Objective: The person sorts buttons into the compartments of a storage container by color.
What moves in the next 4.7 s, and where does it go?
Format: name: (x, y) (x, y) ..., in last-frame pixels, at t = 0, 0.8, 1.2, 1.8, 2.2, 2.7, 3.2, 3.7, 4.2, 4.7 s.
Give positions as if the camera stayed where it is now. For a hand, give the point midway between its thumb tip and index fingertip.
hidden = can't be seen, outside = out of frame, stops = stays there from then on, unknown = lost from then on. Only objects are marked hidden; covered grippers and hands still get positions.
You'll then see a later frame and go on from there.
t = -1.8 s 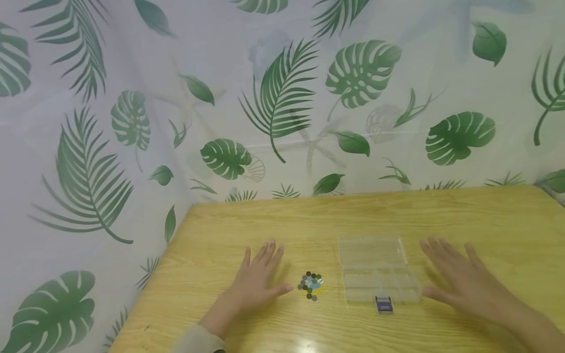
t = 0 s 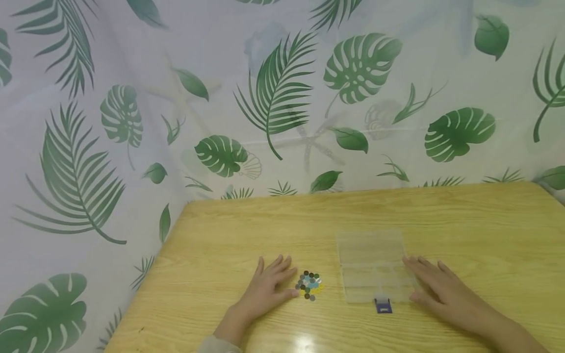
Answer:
gray button: (298, 286) (298, 286) (298, 286) (298, 288) (299, 288) (298, 288) (305, 276) (332, 273) (365, 273) (400, 273)
left hand: (306, 271) (307, 281) (307, 280) (307, 282) (307, 282) (307, 280) (314, 270) (337, 266) (367, 266) (399, 265)

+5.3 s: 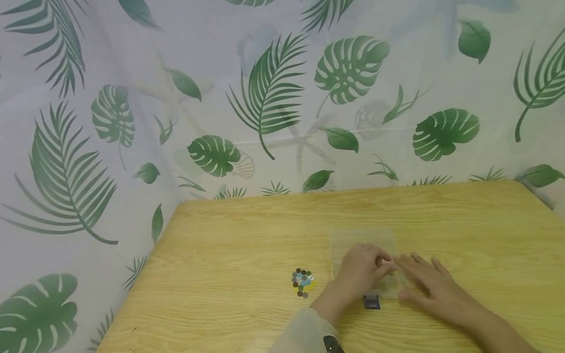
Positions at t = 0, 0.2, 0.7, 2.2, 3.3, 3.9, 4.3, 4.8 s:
gray button: (305, 295) (305, 295) hidden hidden (313, 299) (327, 303) (338, 291) (369, 279)
left hand: (392, 256) (391, 254) (370, 256) (313, 284) (320, 291) (332, 295) (341, 284) (369, 272)

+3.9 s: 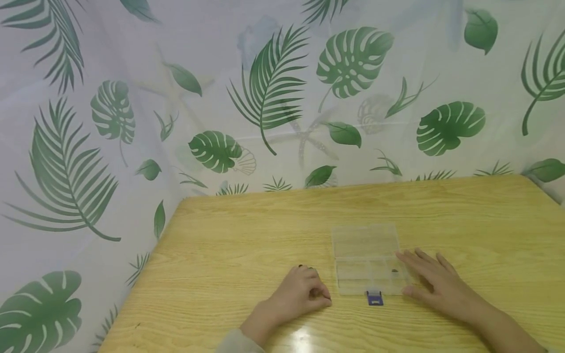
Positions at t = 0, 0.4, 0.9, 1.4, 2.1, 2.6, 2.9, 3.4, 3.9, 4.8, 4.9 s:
gray button: (329, 299) (340, 287) (372, 275) (396, 268) stops
left hand: (335, 291) (343, 280) (372, 268) (393, 260) (393, 259) (380, 256) (361, 259) (325, 263) (307, 272) (310, 283) (310, 283)

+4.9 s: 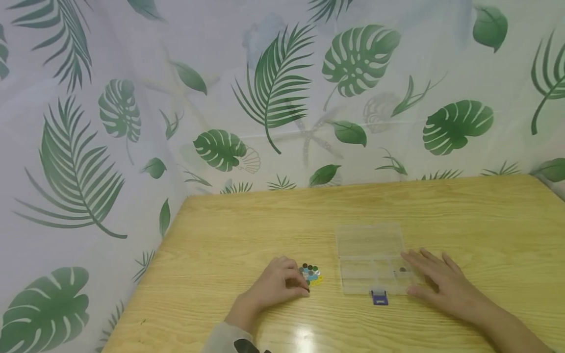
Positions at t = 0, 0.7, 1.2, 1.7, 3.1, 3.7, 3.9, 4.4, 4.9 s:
black button: (308, 289) (313, 294) (323, 288) (337, 282) (403, 276) (400, 286) stops
left hand: (314, 283) (319, 286) (328, 281) (341, 275) (401, 268) (402, 268) (400, 268) (373, 269) (330, 264)

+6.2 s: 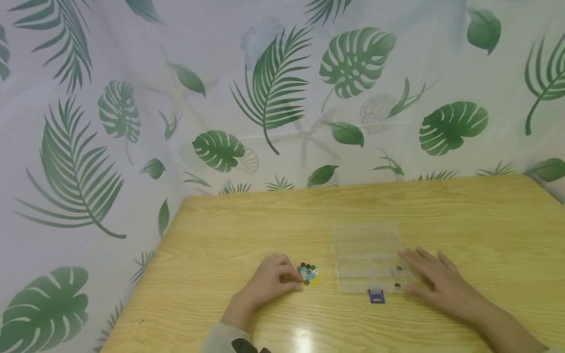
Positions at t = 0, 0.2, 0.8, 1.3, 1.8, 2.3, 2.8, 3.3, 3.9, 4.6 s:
pale blue-gray button: (303, 277) (303, 278) (302, 281) (302, 282) (307, 271) (330, 271) (371, 272) (381, 267) (392, 271) (392, 271)
left hand: (310, 277) (309, 277) (309, 277) (309, 275) (313, 264) (333, 261) (370, 264) (379, 258) (373, 255) (326, 256)

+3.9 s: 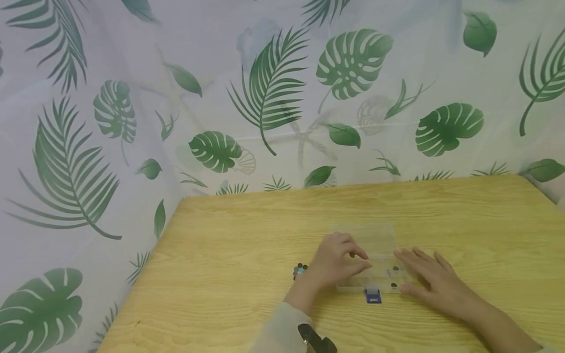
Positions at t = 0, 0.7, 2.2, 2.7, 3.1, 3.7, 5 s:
dark brown button: (296, 277) hidden (296, 278) (296, 279) (297, 281) (298, 282) (321, 270)
left hand: (370, 256) (323, 257) (305, 272) (305, 273) (305, 275) (306, 277) (324, 263)

